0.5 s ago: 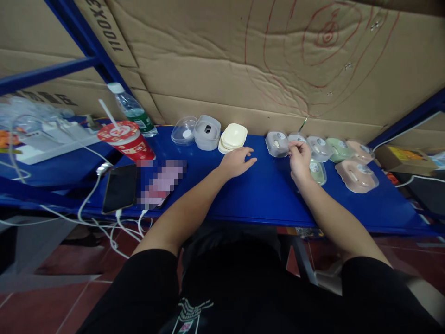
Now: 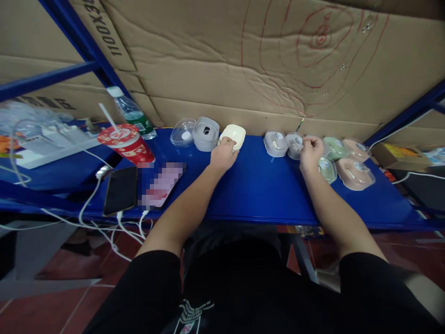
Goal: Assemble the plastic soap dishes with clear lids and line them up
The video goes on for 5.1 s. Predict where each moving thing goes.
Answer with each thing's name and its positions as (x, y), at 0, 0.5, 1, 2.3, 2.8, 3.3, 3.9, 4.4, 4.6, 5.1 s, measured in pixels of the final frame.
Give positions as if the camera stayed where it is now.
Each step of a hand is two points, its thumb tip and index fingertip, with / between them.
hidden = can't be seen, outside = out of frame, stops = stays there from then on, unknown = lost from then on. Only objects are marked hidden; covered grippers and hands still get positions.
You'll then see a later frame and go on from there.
cream soap dish base: (234, 135) (234, 139) (249, 135) (252, 169) (254, 173) (254, 177) hidden hidden hidden hidden
gray slotted soap dish tray: (206, 132) (206, 132) (206, 132) (220, 117) (256, 156) (254, 166) stops
clear soap dish lid: (184, 132) (184, 132) (184, 132) (184, 132) (184, 132) (184, 132) (183, 129) (183, 110) (229, 121) (254, 159)
green soap dish with clear lid: (324, 171) (335, 172) (330, 172) stops
left hand: (236, 151)/(236, 144) (231, 151)/(232, 145) (242, 144)/(241, 140) (220, 128)/(212, 118) (240, 145)/(237, 148) (242, 154)/(236, 158) (191, 142)/(191, 140) (184, 114)/(180, 115) (219, 118)/(217, 122) unknown

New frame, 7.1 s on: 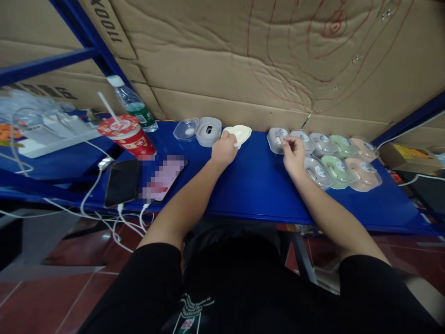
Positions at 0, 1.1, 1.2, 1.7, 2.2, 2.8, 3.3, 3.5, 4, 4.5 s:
cream soap dish base: (239, 135) (247, 170) (246, 170) (247, 174) (247, 174) (252, 174) (254, 171) hidden hidden hidden
gray slotted soap dish tray: (209, 131) (211, 130) (211, 130) (255, 144) (249, 163) stops
clear soap dish lid: (186, 129) (186, 129) (186, 129) (186, 129) (186, 129) (186, 129) (186, 129) (186, 129) (184, 129) (200, 113)
left hand: (234, 147)/(237, 144) (210, 141)/(210, 135) (212, 138)/(208, 130) (237, 131)/(235, 126) (235, 156)/(235, 161) (241, 153)/(239, 154) (243, 154)/(241, 150) (243, 156)/(242, 153) (200, 129)/(198, 124) (201, 121)/(197, 115)
right hand: (282, 140)/(281, 139) (261, 161)/(263, 165) (261, 160)/(263, 163) (277, 147)/(269, 151) (267, 154)/(265, 165) (266, 154)/(263, 153) (267, 154)/(266, 152) (265, 155)/(264, 154) (263, 156)/(265, 152) (263, 156)/(266, 148)

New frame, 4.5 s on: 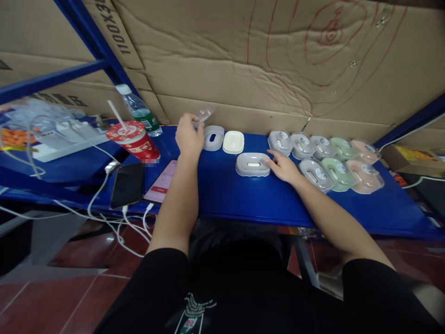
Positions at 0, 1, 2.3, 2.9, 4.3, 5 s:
gray slotted soap dish tray: (253, 164) (254, 166) (253, 159) (259, 143) stops
clear soap dish lid: (202, 118) (254, 160) (253, 155) (259, 140) stops
cream soap dish base: (234, 142) (234, 142) (234, 142) (234, 140) (240, 167) (245, 177)
gray slotted soap dish tray: (213, 137) (213, 137) (213, 137) (213, 137) (234, 136) (246, 166)
left hand: (203, 125)/(199, 119) (245, 150)/(246, 155) (247, 150)/(242, 155) (246, 152)/(243, 147) (231, 141)/(228, 131) (239, 154)/(236, 160)
right hand: (264, 158)/(266, 151) (266, 153)/(273, 168) (260, 162)/(262, 152) (261, 164)/(260, 149) (257, 177)/(252, 168) (258, 164)/(270, 174)

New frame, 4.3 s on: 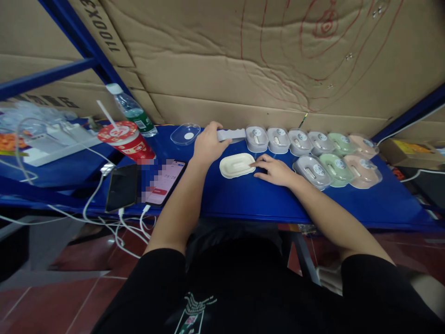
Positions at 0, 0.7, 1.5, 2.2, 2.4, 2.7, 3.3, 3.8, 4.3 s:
cream soap dish base: (237, 166) (242, 176) hidden hidden hidden hidden hidden hidden hidden
gray slotted soap dish tray: (230, 135) (243, 164) (244, 165) (243, 166) (243, 166) (243, 166) (244, 166) stops
clear soap dish lid: (185, 135) (185, 135) (211, 138) (247, 141) (249, 140) (250, 146) (243, 160) (245, 161) (247, 161)
left hand: (227, 139)/(224, 130) (236, 153)/(233, 159) (205, 147)/(207, 141) (247, 142)/(250, 136) (247, 138)/(248, 133) (241, 130)/(246, 137) (242, 150)/(243, 155) (243, 153)/(243, 155) (245, 152)/(244, 150)
right hand: (255, 175)/(250, 166) (256, 163)/(268, 172) (257, 161)/(268, 171) (265, 151)/(265, 144) (261, 156)/(267, 137) (258, 161)/(265, 135) (253, 168)/(259, 153) (254, 173)/(259, 156) (258, 169)/(260, 154)

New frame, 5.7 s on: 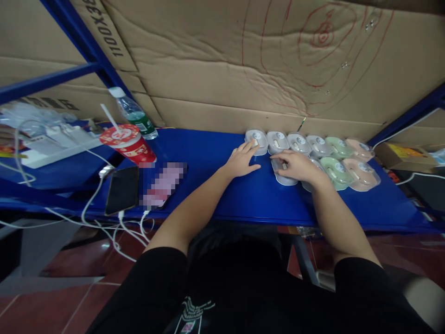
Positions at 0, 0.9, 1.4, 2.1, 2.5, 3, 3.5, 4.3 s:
cream soap dish base: hidden hidden hidden hidden hidden hidden (244, 142) (235, 140)
gray slotted soap dish tray: (257, 143) (248, 144) (248, 145) (248, 150) (247, 147) (247, 141) (248, 138) (256, 141)
clear soap dish lid: (257, 139) (248, 141) (248, 141) (245, 126) (214, 138) stops
left hand: (259, 166)/(260, 146) (247, 156)/(242, 141) (247, 157)/(241, 138) (248, 141)/(249, 139) (220, 148)/(223, 148) (239, 145)/(239, 144) (247, 147)/(244, 150) (238, 148)/(234, 154)
right hand: (275, 171)/(269, 159) (245, 154)/(249, 139) (246, 153)/(250, 139) (246, 147)/(249, 129) (242, 158)/(242, 149) (246, 148)/(244, 143) (254, 140)/(251, 140) (252, 143)/(263, 132)

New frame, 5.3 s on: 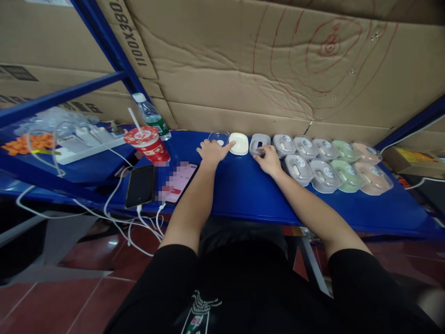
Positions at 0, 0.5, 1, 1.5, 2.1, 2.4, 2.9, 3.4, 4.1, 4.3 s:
cream soap dish base: (238, 144) (238, 144) (253, 152) (261, 149) (261, 149) (260, 149) (263, 144) stops
gray slotted soap dish tray: (259, 145) (257, 143) (259, 128) (237, 144) (239, 149) (240, 146) (244, 144) stops
gray slotted soap dish tray: (299, 170) (299, 170) (299, 170) (299, 170) (299, 170) (299, 170) (299, 170) (299, 170) (284, 171) (265, 166)
clear soap dish lid: (300, 167) (300, 167) (300, 167) (300, 167) (300, 167) (300, 167) (300, 167) (300, 167) (283, 167) (265, 162)
left hand: (234, 142)/(217, 143) (242, 153)/(234, 147) (254, 162)/(254, 154) (239, 161)/(223, 137) (243, 164)/(231, 139) (243, 159)/(236, 150) (245, 158)/(237, 143) (247, 157)/(237, 142) stops
right hand: (255, 156)/(256, 150) (255, 158)/(257, 151) (261, 145)/(259, 145) (246, 155)/(243, 151) (245, 160)/(240, 151) (253, 162)/(255, 158) (253, 161)/(256, 148) (266, 154)/(273, 140) (273, 171)/(271, 152) (270, 178)/(265, 153)

